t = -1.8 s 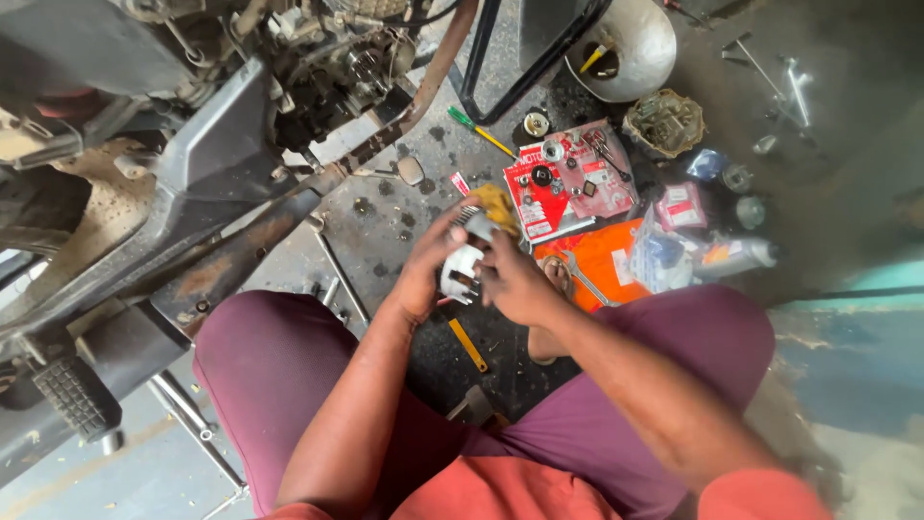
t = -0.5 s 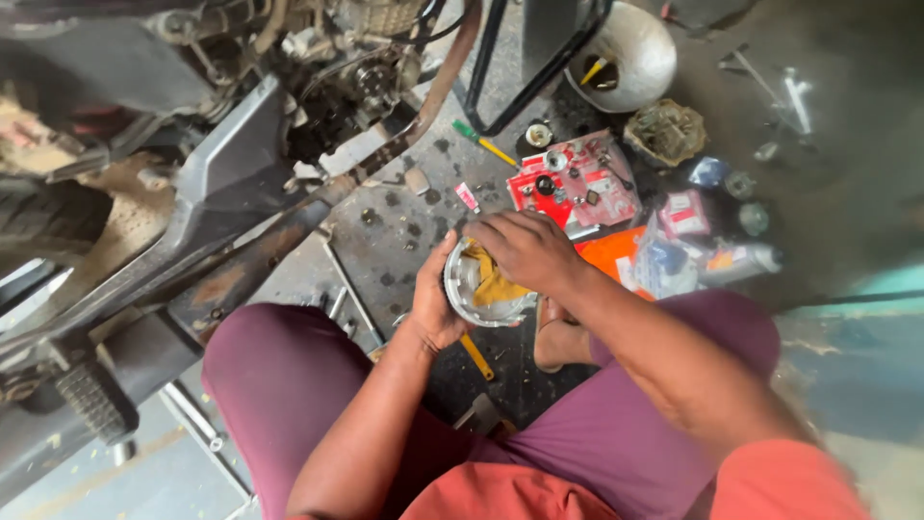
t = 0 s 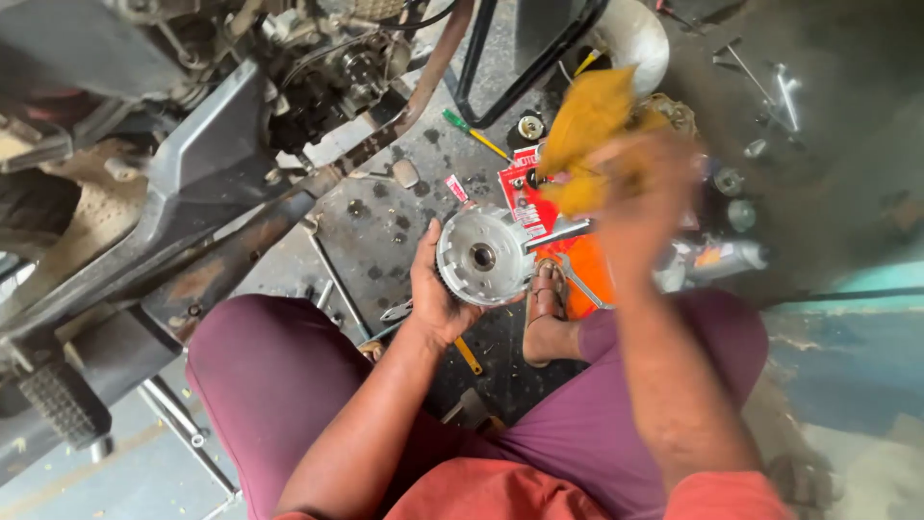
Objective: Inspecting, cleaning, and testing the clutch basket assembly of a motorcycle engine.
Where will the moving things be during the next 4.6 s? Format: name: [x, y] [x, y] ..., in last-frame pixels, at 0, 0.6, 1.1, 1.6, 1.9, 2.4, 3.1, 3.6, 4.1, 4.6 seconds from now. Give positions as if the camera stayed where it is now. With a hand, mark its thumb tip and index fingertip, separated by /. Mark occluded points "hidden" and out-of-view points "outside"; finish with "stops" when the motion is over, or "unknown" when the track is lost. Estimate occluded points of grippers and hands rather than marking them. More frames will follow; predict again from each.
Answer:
silver clutch basket with gear: [485, 257] [465, 256] [462, 249] [467, 243] [456, 248] [446, 241] [441, 238] [452, 250] [462, 266] [474, 271]
yellow cloth: [589, 137] [485, 203] [500, 216] [495, 216] [502, 215] [466, 225] [567, 232] [569, 239] [515, 264] [463, 289]
left hand: [430, 220]/[481, 205] [433, 231]/[451, 194] [428, 229]/[453, 189] [412, 215]/[453, 183] [418, 221]/[453, 188] [402, 214]/[438, 180] [385, 216]/[424, 180] [403, 224]/[439, 191] [443, 255]/[465, 210] [435, 235]/[478, 210]
right hand: [600, 164]/[604, 151] [504, 270]/[483, 247] [458, 276]/[451, 253] [512, 216]/[506, 203] [469, 260]/[461, 235] [473, 261]/[448, 227] [629, 215]/[604, 195] [598, 241]/[581, 216] [459, 295]/[457, 272] [482, 279]/[481, 264]

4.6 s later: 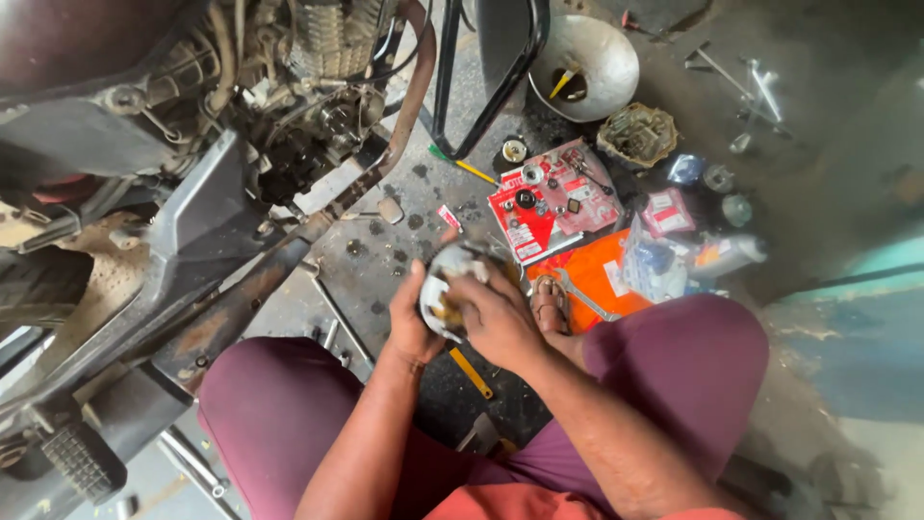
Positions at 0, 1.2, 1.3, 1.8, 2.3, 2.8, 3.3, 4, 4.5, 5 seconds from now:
silver clutch basket with gear: [456, 292] hidden hidden [461, 274] [456, 282] [460, 279] [503, 223] [498, 254] [508, 294] [460, 304]
yellow cloth: [448, 311] [436, 285] [445, 299] [536, 336] [476, 298] [483, 294] [512, 298] [517, 309] [514, 382] [573, 263]
left hand: [413, 261]/[456, 233] [406, 269]/[442, 248] [396, 260]/[449, 244] [392, 249]/[461, 231] [414, 258]/[451, 227] [417, 256]/[449, 225] [402, 261]/[432, 227] [431, 248]/[468, 232] [410, 279]/[486, 261] [393, 293]/[459, 253]
right hand: [465, 299]/[462, 284] [467, 343]/[450, 334] [494, 357]/[481, 346] [584, 320]/[581, 296] [448, 367]/[473, 259] [454, 363]/[483, 284] [544, 261]/[543, 244] [563, 267]/[533, 230] [556, 237]/[488, 242] [633, 196]/[624, 196]

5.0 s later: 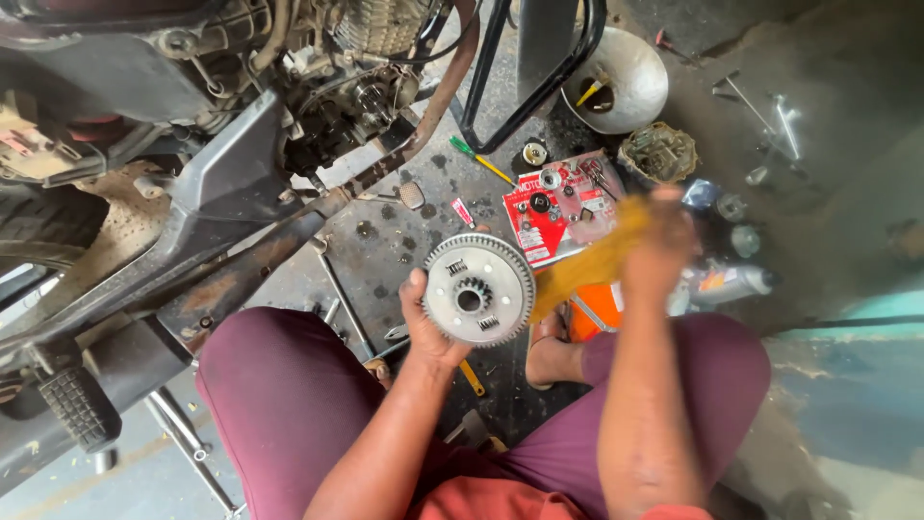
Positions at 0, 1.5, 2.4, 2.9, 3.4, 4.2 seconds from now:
silver clutch basket with gear: [478, 290] [457, 265] [604, 356] [569, 314] [588, 321] [586, 292]
yellow cloth: [589, 264] [530, 292] [585, 277] [565, 413] [563, 261] [560, 250]
left hand: [414, 271]/[481, 240] [418, 251]/[425, 234] [597, 436]/[595, 271] [515, 357]/[523, 269] [599, 408]/[553, 303] [644, 350]/[593, 273]
right hand: [660, 205]/[650, 204] [541, 298]/[559, 260] [658, 372]/[612, 318] [635, 372]/[597, 305] [636, 356]/[607, 296] [569, 324]/[547, 284]

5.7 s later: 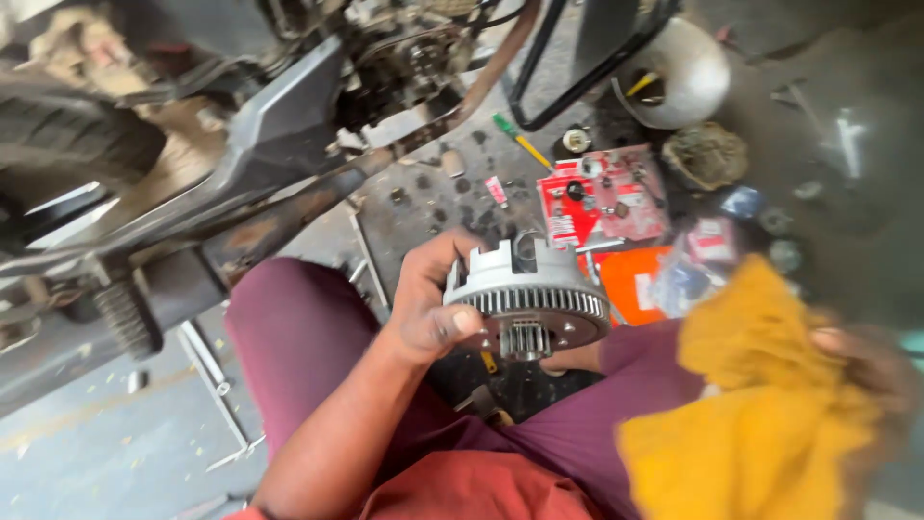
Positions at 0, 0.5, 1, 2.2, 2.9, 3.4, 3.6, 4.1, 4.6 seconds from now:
silver clutch basket with gear: [525, 296] [500, 292] [382, 239] [140, 316] [148, 400] [201, 276] [303, 235] [408, 236] [438, 261]
yellow cloth: [751, 412] [681, 380] [529, 217] [256, 298] [265, 343] [292, 258] hidden hidden hidden
thin screwdriver: hidden hidden hidden hidden hidden [392, 251] [401, 276] [578, 261] [533, 307]
left hand: [471, 318]/[484, 273] [420, 308]/[451, 263] [296, 245]/[342, 209] [92, 357]/[176, 290] [73, 362]/[121, 309] [151, 300]/[172, 252] [248, 261]/[274, 201] [353, 271]/[352, 199] [390, 305]/[388, 233]
right hand: [875, 368]/[844, 336] [793, 404]/[744, 364] [572, 197]/[579, 165] [452, 282]/[452, 283] [328, 363]/[317, 369] [379, 257]/[368, 249] [403, 284]/[390, 264] [597, 290]/[595, 267] [574, 338]/[561, 295]

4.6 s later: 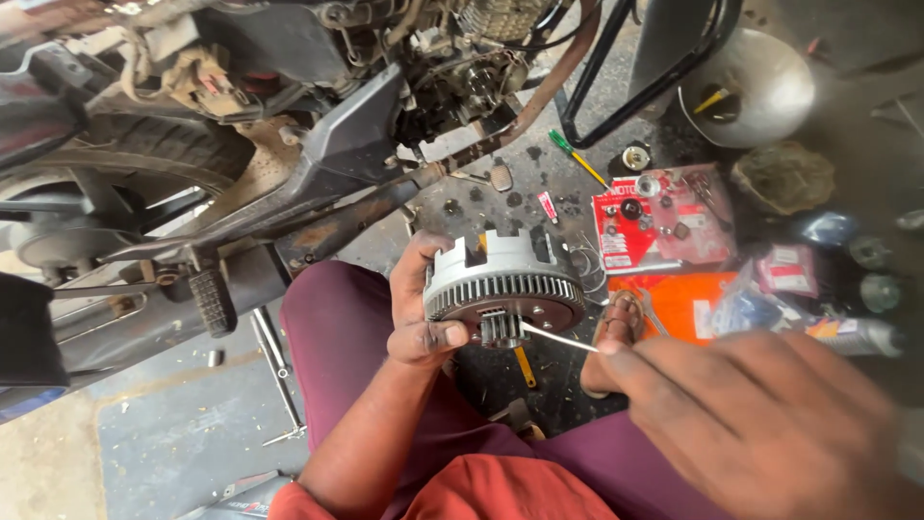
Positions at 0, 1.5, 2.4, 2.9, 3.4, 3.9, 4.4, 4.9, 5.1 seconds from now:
silver clutch basket with gear: [502, 289] [518, 275] [503, 272] [506, 265] [509, 273] [522, 264] [510, 277] [525, 272] [522, 269]
yellow cloth: hidden [504, 214] [515, 221] [496, 211] [532, 232] [505, 209] [530, 237] [539, 235] [524, 229]
thin screwdriver: [592, 348] [629, 336] [619, 337] [611, 446] [632, 342] [622, 328] [658, 353] [630, 330] [633, 328]
left hand: [453, 327]/[457, 258] [477, 319]/[472, 244] [447, 305]/[441, 233] [458, 308]/[447, 246] [453, 300]/[453, 222] [481, 308]/[460, 233] [456, 302]/[460, 228] [471, 304]/[472, 230] [471, 303]/[471, 231]
right hand: [634, 385]/[621, 341] [671, 387]/[664, 337] [665, 379]/[662, 329] [670, 420]/[654, 374] [673, 381]/[670, 331] [669, 371]/[655, 330] [714, 401]/[687, 368] [676, 359]/[666, 320] [679, 355]/[670, 317]

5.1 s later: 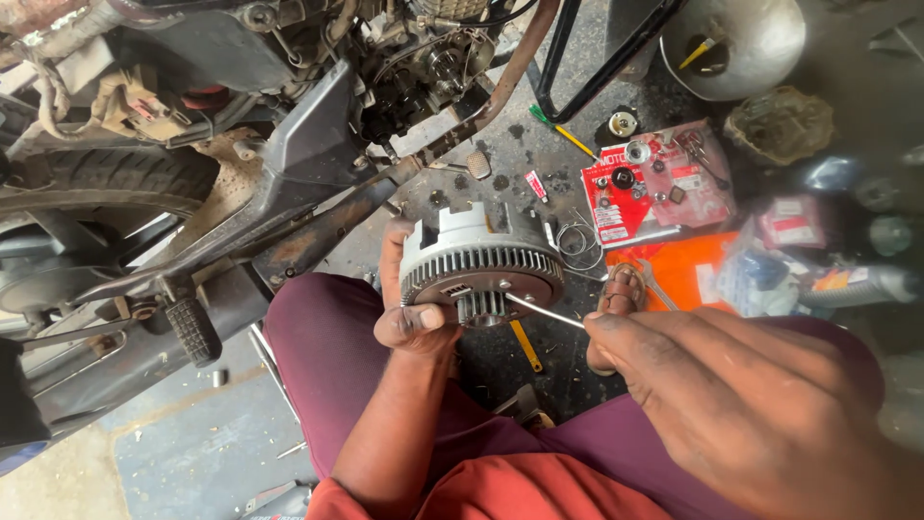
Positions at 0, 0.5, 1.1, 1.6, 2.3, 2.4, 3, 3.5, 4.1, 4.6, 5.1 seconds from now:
silver clutch basket with gear: [481, 266] [481, 262] [464, 267] [479, 262] [463, 267] [465, 267] [473, 269] [461, 272] [471, 267] stops
yellow cloth: [478, 224] [439, 212] [473, 224] [463, 211] [470, 228] [474, 231] [457, 217] hidden hidden [522, 331] hidden
thin screwdriver: [580, 324] [564, 313] [577, 324] [569, 317] [582, 326] [568, 324] [560, 304] [608, 364] [582, 421] [562, 299] [546, 302]
left hand: [429, 308]/[425, 232] [457, 315]/[426, 252] [407, 305]/[399, 231] [434, 313]/[418, 241] [413, 311]/[401, 232] [418, 312]/[403, 234] [432, 318]/[419, 252] [416, 316]/[398, 243] [419, 293]/[430, 229] [420, 272]/[451, 236] [423, 280]/[455, 244]
right hand: [632, 346]/[614, 309] [629, 370]/[598, 312] [615, 361]/[606, 314] [624, 361]/[600, 311] [634, 354]/[613, 311] [623, 356]/[597, 308] [615, 337]/[586, 297] [661, 387]/[638, 346] [624, 391]/[605, 362] [595, 326]/[586, 293] [582, 331]/[573, 301]

